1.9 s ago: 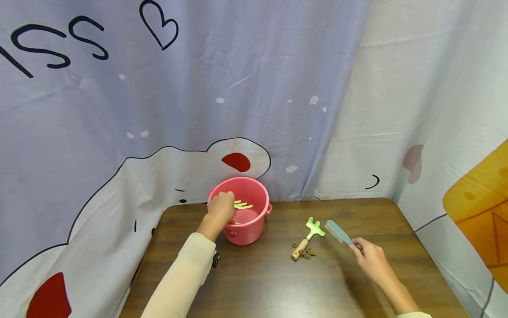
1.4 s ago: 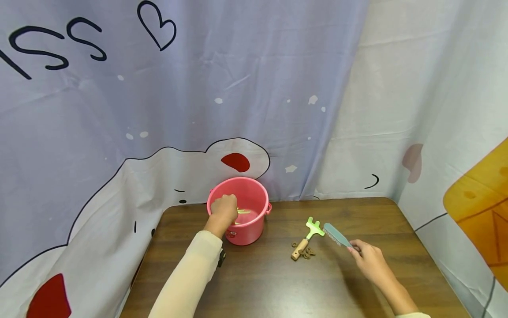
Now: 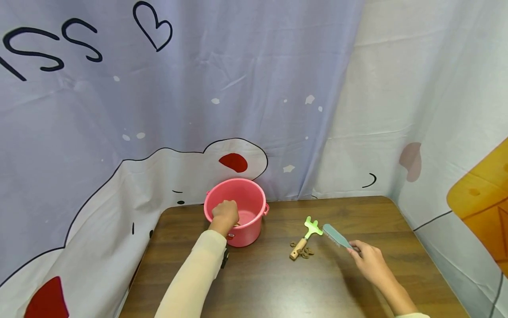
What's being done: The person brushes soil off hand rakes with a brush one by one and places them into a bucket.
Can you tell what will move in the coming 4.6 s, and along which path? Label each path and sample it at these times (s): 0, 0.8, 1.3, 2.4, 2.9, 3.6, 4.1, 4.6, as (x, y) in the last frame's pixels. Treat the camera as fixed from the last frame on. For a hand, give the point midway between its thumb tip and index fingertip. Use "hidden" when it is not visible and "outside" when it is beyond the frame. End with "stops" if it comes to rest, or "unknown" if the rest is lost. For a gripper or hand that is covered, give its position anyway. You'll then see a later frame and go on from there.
left hand: (235, 214) (236, 202) (244, 196) (280, 233) (284, 237) (297, 237) (301, 243) (303, 244)

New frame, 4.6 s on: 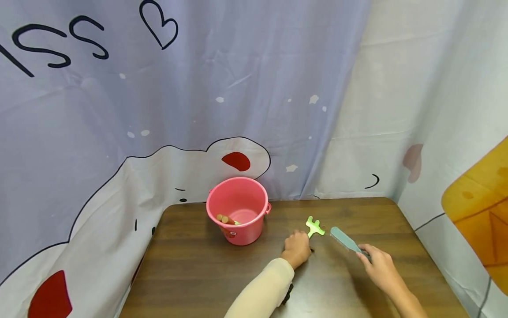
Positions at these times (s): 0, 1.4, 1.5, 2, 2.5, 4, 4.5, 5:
green hand rake with wooden handle: (309, 236) (297, 233) (296, 232) (294, 232) (291, 231) (290, 229) (286, 231) (285, 230)
light blue scrub brush: (349, 242) (346, 241) (345, 240) (341, 238) (332, 234) (318, 234) (331, 228) (325, 232)
left hand: (304, 244) (287, 232) (286, 230) (284, 232) (280, 230) (281, 228) (276, 230) (273, 229)
right hand: (356, 250) (351, 248) (350, 247) (346, 244) (337, 239) (325, 242) (336, 238) (331, 241)

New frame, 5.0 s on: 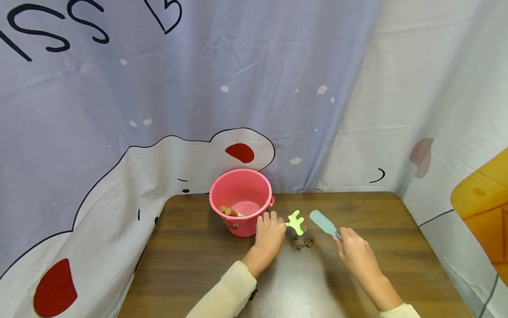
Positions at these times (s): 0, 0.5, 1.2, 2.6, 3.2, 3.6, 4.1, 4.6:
light blue scrub brush: (329, 227) (311, 232) (313, 231) (323, 226) (307, 232) (312, 229) (313, 227) (321, 222)
right hand: (335, 236) (318, 240) (320, 240) (330, 235) (314, 241) (319, 239) (319, 236) (328, 232)

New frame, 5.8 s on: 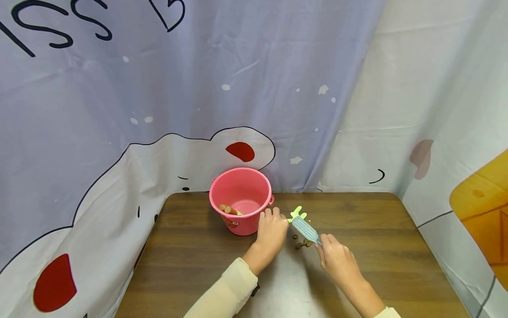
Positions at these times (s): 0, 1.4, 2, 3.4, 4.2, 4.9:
light blue scrub brush: (310, 234) (329, 219) (315, 230) (321, 227) (316, 225) (336, 219)
right hand: (319, 242) (333, 231) (322, 240) (328, 237) (323, 234) (341, 228)

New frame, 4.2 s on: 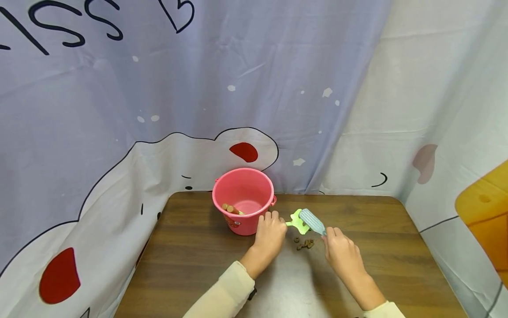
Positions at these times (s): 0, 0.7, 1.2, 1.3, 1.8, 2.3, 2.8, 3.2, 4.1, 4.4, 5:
green hand rake with wooden handle: (289, 223) (290, 222) (291, 226) (291, 226) (291, 226) (291, 225) (293, 224) (292, 224) (292, 221) (285, 214) (253, 199)
light blue scrub brush: (317, 226) (338, 221) (337, 219) (338, 219) (331, 220) (322, 223) (323, 226) (331, 218) (323, 233) (331, 231) (338, 229)
left hand: (278, 221) (282, 225) (285, 228) (285, 229) (286, 228) (288, 228) (290, 227) (288, 226) (287, 223) (280, 216) (249, 202)
right hand: (324, 235) (343, 229) (342, 227) (342, 227) (335, 227) (324, 231) (327, 231) (334, 226) (326, 239) (335, 239) (342, 238)

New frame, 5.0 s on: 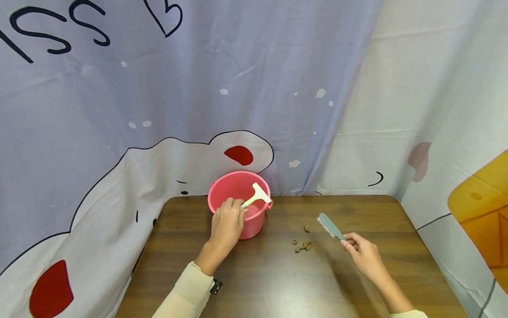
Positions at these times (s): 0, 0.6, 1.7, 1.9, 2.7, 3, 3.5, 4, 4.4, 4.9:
green hand rake with wooden handle: (248, 202) (234, 192) (235, 194) (234, 196) (240, 204) (242, 207) (243, 212) stops
light blue scrub brush: (336, 231) (340, 231) (343, 232) (344, 232) (343, 233) (343, 234) (344, 237) (344, 238) (345, 236) (348, 235)
left hand: (245, 206) (231, 207) (228, 203) (227, 201) (234, 201) (237, 202) (240, 205) (241, 205) (240, 200) (241, 190)
right hand: (339, 239) (344, 239) (347, 241) (347, 241) (347, 243) (347, 244) (348, 246) (348, 247) (348, 245) (351, 242)

